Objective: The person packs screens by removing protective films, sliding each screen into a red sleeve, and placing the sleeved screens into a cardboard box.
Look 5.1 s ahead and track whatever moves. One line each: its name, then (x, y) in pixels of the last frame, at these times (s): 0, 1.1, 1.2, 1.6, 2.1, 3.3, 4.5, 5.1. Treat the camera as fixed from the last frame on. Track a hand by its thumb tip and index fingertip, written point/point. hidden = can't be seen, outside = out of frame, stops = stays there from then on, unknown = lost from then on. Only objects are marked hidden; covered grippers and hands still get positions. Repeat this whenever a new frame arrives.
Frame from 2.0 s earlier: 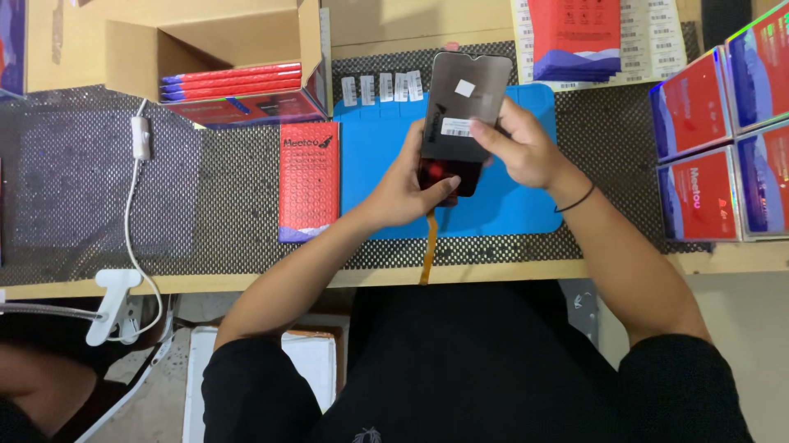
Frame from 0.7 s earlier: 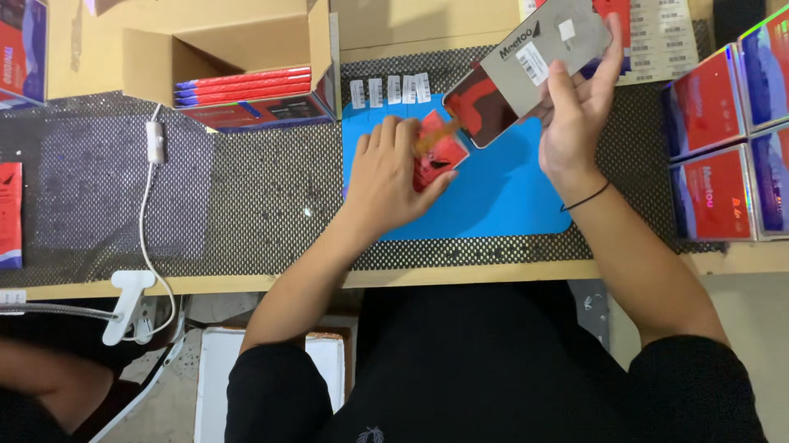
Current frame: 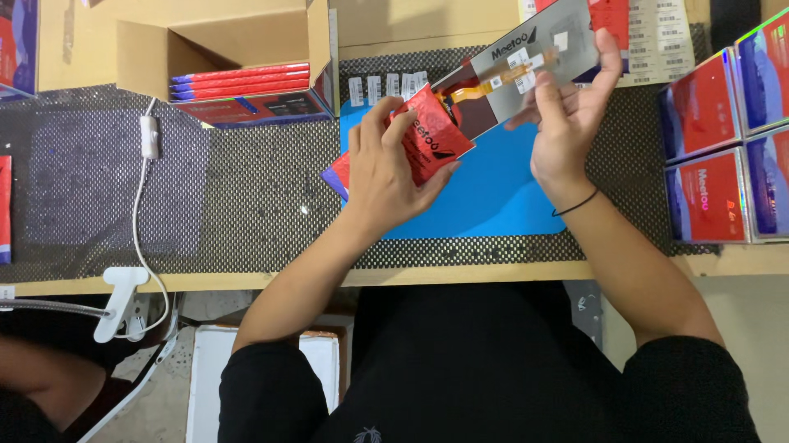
phone screen with orange flex cable: (508, 74) (451, 107) (449, 105) hidden hidden hidden hidden hidden
red Meetoo sleeve: (402, 148) (393, 148) (392, 149) (393, 148) (408, 148) (203, 52) (240, 66) (240, 66)
left hand: (457, 162)/(413, 114) (449, 156)/(412, 111) (448, 156)/(412, 111) (449, 162)/(417, 109) (402, 124)/(403, 108) (199, 55)/(207, 43) (352, 94)/(359, 90) (450, 156)/(453, 151)
right hand: (545, 76)/(601, 37) (470, 133)/(476, 107) (466, 137)/(469, 114) (453, 143)/(455, 124) (460, 135)/(463, 119) (487, 118)/(482, 98) (472, 128)/(466, 114) (459, 141)/(450, 135)

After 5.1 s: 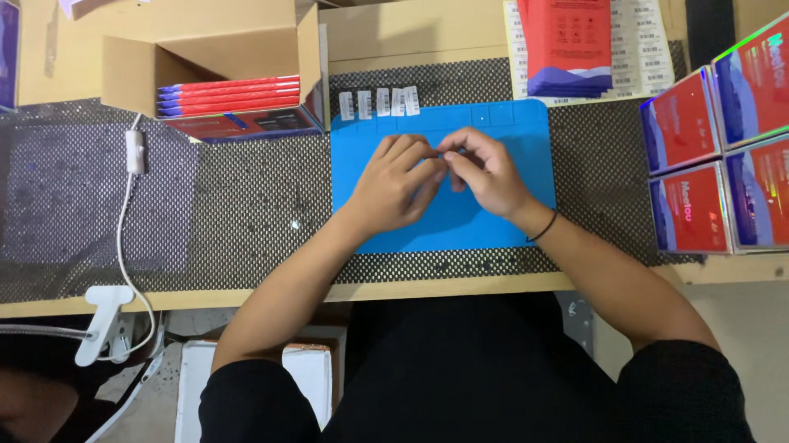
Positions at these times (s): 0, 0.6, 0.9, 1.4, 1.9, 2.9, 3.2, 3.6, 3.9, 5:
red Meetoo sleeve: (577, 31) (577, 31) (566, 48) (440, 117) (395, 126) (412, 167) (409, 172) (397, 168) (348, 188) (341, 194)
phone screen with orange flex cable: hidden hidden hidden hidden hidden hidden hidden (474, 116) (516, 78) (478, 159)
left hand: (440, 173)/(443, 168) (442, 177)/(437, 171) (441, 180)/(434, 176) (393, 135)/(398, 110) (355, 116)/(358, 84) (439, 198)/(434, 119) (432, 198)/(456, 138) (445, 204)/(428, 124) (399, 176)/(343, 132) (442, 182)/(450, 163)
right hand: (449, 156)/(440, 150) (523, 104)/(551, 45) (546, 104)/(538, 55) (471, 159)/(430, 124) (424, 205)/(414, 162) (465, 135)/(456, 130) (460, 165)/(441, 157) (524, 83)/(506, 92) (586, 58)/(566, 51) (477, 123)/(482, 137)

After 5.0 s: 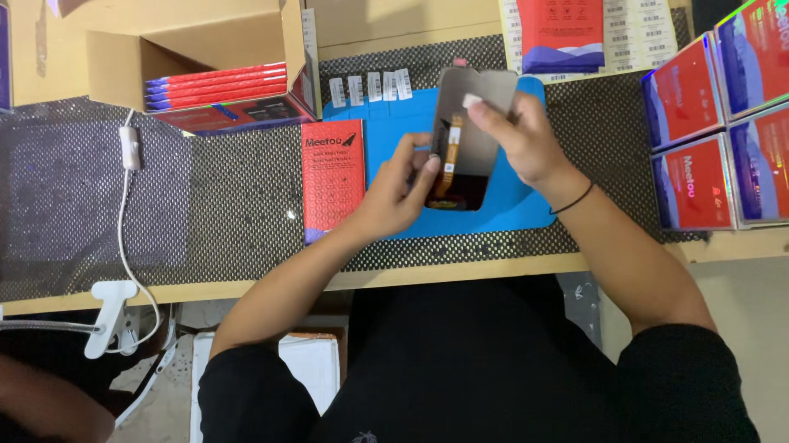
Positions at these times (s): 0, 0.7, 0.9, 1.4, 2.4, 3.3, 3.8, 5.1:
phone screen with orange flex cable: (469, 138) (423, 73) (442, 66) (438, 64) (432, 63) (444, 57) (488, 51) (467, 48)
left hand: (433, 163)/(440, 143) (403, 141)/(400, 112) (430, 159)/(430, 132) (422, 153)/(440, 159) (436, 151)/(435, 147) (426, 148)/(444, 149) (457, 179)/(445, 139) (446, 188)/(446, 170)
right hand: (466, 99)/(472, 114) (442, 143)/(438, 142) (452, 131)/(447, 130) (460, 127)/(448, 119) (448, 130)/(436, 118) (461, 117)/(445, 105) (505, 71)/(490, 59) (483, 87)/(473, 96)

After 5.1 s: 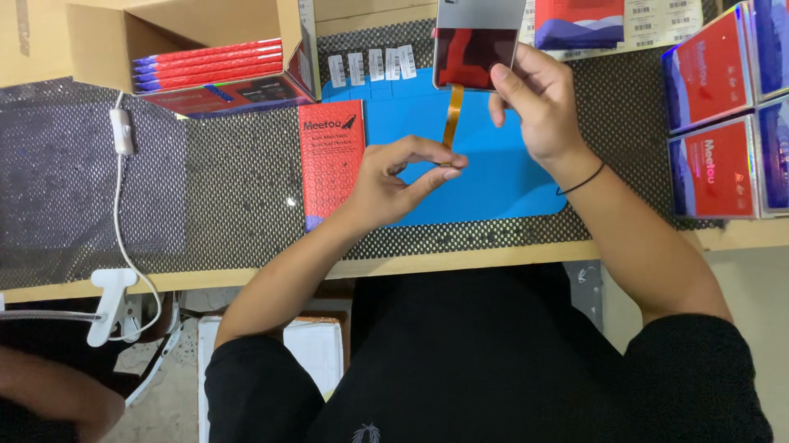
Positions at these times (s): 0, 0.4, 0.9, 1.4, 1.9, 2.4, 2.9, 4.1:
phone screen with orange flex cable: (478, 22) (454, 33) (417, 87) (423, 127) (427, 130) (433, 114) (379, 81) (474, 94)
clear printed protective film: hidden hidden hidden hidden hidden hidden (382, 81) (477, 94)
left hand: (454, 176)/(455, 157) (439, 153)/(463, 145) (428, 151)/(445, 163) (430, 154)/(435, 147) (434, 155)/(437, 146) (416, 146)/(439, 142) (311, 98)/(310, 92) (451, 166)/(433, 136)
right hand: (494, 66)/(483, 76) (477, 87)/(479, 108) (457, 122)/(439, 133) (462, 130)/(447, 155) (463, 127)/(449, 159) (463, 137)/(444, 158) (455, 107)/(460, 82) (557, 35)/(549, 31)

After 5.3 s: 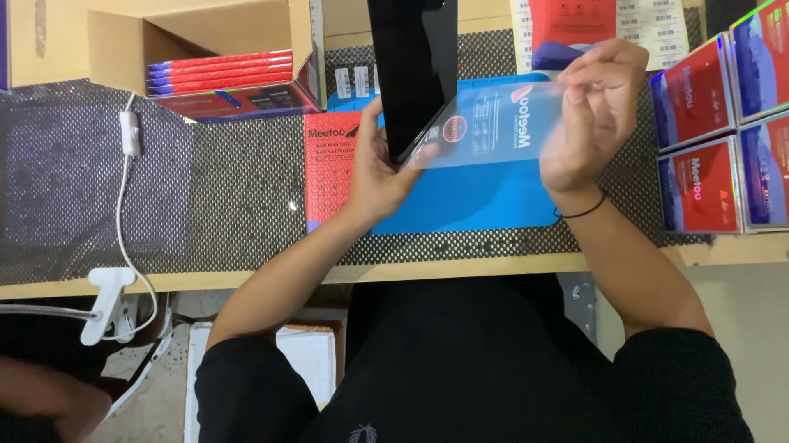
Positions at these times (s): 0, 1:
phone screen with orange flex cable: (414, 71) (433, 68)
right hand: (573, 89)/(568, 85) (573, 118)/(569, 114)

